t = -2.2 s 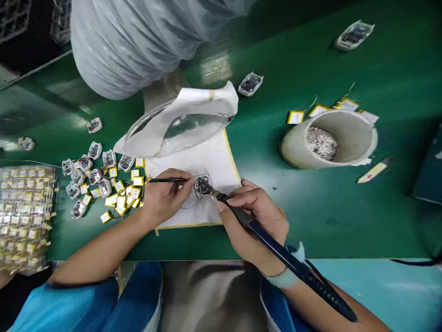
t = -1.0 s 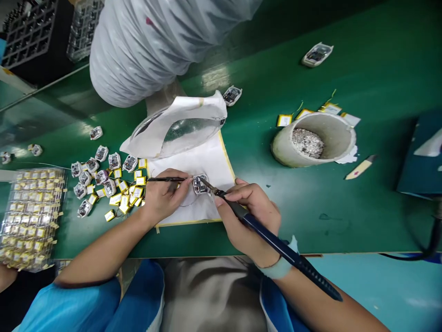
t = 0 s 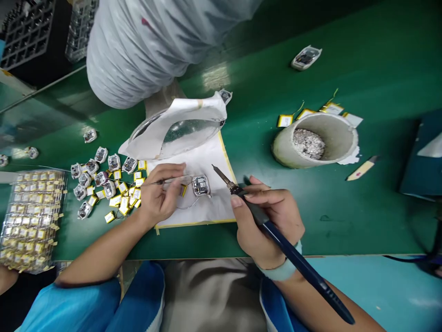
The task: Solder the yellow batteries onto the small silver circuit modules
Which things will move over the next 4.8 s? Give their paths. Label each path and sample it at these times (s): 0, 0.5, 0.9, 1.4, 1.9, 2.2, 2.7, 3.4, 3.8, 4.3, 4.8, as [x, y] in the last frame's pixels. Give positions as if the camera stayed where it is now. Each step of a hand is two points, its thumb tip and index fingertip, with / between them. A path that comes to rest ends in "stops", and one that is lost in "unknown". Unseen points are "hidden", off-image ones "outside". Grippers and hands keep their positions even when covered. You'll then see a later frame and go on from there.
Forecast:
dark blue soldering iron: [280, 242] [264, 224] [244, 196] [261, 230] [375, 265] [334, 238] [272, 240] [263, 237] [260, 232] [270, 237] [275, 241]
thin metal tweezers: [169, 180] [183, 200] [95, 134] [103, 175] [196, 203] [187, 223] [184, 196] [187, 197] [192, 226] [134, 183] [174, 181]
small silver circuit module: [200, 186] [175, 204] [90, 137] stops
small silver circuit module: [90, 136] [90, 136] [97, 150] [107, 170] [200, 186] stops
left hand: [177, 179]/[184, 176] [180, 204]/[182, 189] [103, 148]/[98, 139] [111, 174]/[108, 171] [201, 205]/[192, 196] [182, 212]/[182, 211] [184, 190]/[184, 187] [184, 190]/[185, 188] [190, 216]/[189, 213] [143, 186]/[136, 187] [182, 183]/[181, 184]
right hand: [231, 194]/[244, 201] [231, 200]/[245, 204] [229, 202]/[239, 199] [224, 200]/[235, 202] [304, 207]/[334, 212] [280, 196]/[307, 200] [217, 198]/[226, 204] [214, 199]/[224, 204] [217, 201]/[227, 206] [222, 199]/[235, 204] [224, 199]/[235, 204]

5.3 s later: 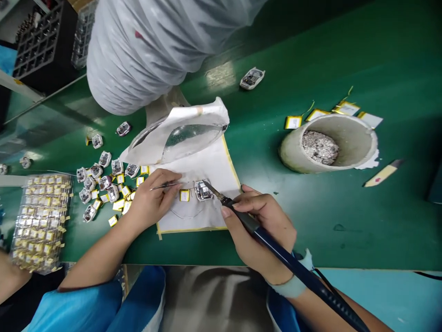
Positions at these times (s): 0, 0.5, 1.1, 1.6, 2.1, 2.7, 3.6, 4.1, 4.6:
dark blue soldering iron: [280, 253] [279, 253] [271, 252] [279, 256] [280, 256] [271, 251] [277, 254] [277, 254] [273, 254]
thin metal tweezers: [167, 185] [171, 185] [172, 186] [168, 185] [168, 190] [173, 188] [160, 192] [171, 188] [172, 187]
left hand: [180, 185]/[185, 180] [193, 188]/[194, 185] [192, 187]/[194, 186] [187, 189]/[189, 184] [187, 196]/[188, 192] [193, 187]/[194, 188] [185, 196]/[183, 193] [193, 189]/[195, 189] [193, 186]/[196, 185]

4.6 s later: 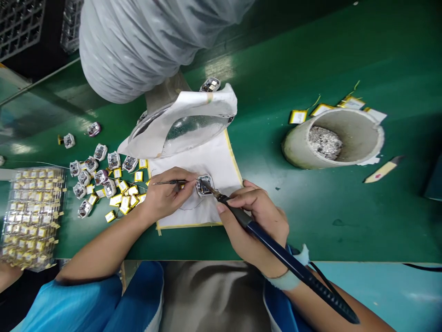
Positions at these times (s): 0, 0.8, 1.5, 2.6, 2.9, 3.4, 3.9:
dark blue soldering iron: [278, 249] [287, 247] [256, 212] [351, 287] [368, 242] [246, 232] [278, 243]
thin metal tweezers: [173, 182] [174, 182] [122, 184] [202, 186] [190, 216] [181, 201] [191, 198]
small silver circuit module: [204, 185] [204, 185] [132, 177] [78, 131] stops
small silver circuit module: [93, 129] [93, 129] [93, 129] [202, 182] [203, 183] [203, 185] [204, 188]
left hand: [194, 181]/[197, 180] [192, 182]/[195, 180] [137, 183]/[131, 170] [210, 197]/[195, 185] [187, 214]/[185, 211] [184, 191]/[186, 190] [185, 190]/[189, 190]
right hand: [219, 201]/[230, 207] [229, 199]/[241, 205] [235, 205]/[244, 204] [277, 215]/[293, 220] [345, 207]/[377, 213] [209, 203]/[217, 193] [224, 201]/[235, 208]

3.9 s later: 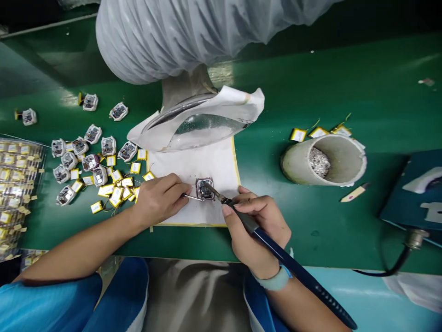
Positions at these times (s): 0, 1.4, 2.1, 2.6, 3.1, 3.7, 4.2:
dark blue soldering iron: [275, 249] [264, 241] [278, 260] [278, 252] [283, 257] [280, 256] [276, 258]
thin metal tweezers: [190, 196] [134, 169] [153, 177] [167, 175] [162, 182] [172, 188] [174, 188]
small yellow battery: hidden hidden [159, 190] [184, 188] [189, 188] hidden hidden
left hand: [185, 188]/[189, 189] [143, 176]/[144, 171] [168, 184]/[166, 183] [179, 180]/[173, 180] [189, 179]/[189, 174] [196, 186]/[200, 183] [195, 186]/[199, 185]
right hand: [225, 203]/[236, 211] [225, 208]/[241, 214] [231, 209]/[244, 217] [234, 208]/[248, 214] [230, 205]/[241, 213] [226, 206]/[238, 214] [223, 207]/[234, 215]

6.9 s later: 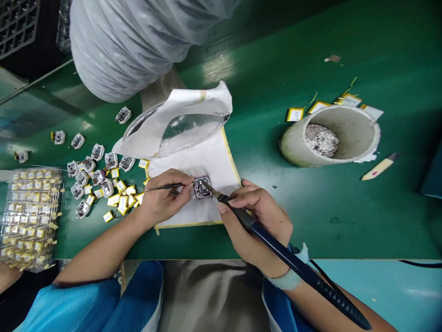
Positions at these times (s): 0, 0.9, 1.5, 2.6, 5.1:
dark blue soldering iron: [278, 248] [277, 249] [278, 248] hidden [274, 225]
thin metal tweezers: [167, 186] [171, 199] [168, 193] [115, 139] hidden
small silver circuit module: [202, 187] [202, 187] [202, 187] [122, 132] hidden
left hand: [192, 186]/[193, 183] [193, 190]/[195, 190] [188, 187]/[191, 186] [122, 142]/[115, 129] unknown

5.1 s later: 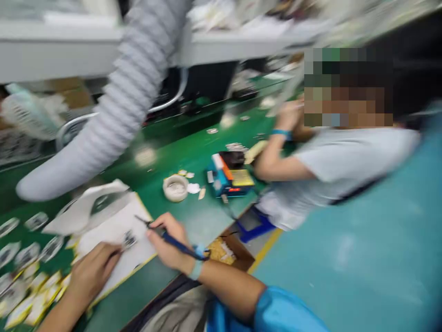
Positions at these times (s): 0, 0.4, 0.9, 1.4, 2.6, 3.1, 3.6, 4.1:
dark blue soldering iron: [169, 239] [171, 244] [167, 249] stops
thin metal tweezers: hidden [116, 258] [120, 254] [121, 254] [73, 256] [87, 264] [99, 242] [98, 251]
small yellow battery: hidden [77, 242] [77, 242] [77, 242] [80, 249] [102, 256] [112, 246] hidden
right hand: [146, 232]/[151, 229] [144, 238]/[150, 239] [143, 244]/[148, 243] [142, 243]/[148, 242] [143, 248]/[152, 241] [142, 242]/[147, 238] [146, 240]/[151, 241] [144, 243]/[149, 242]

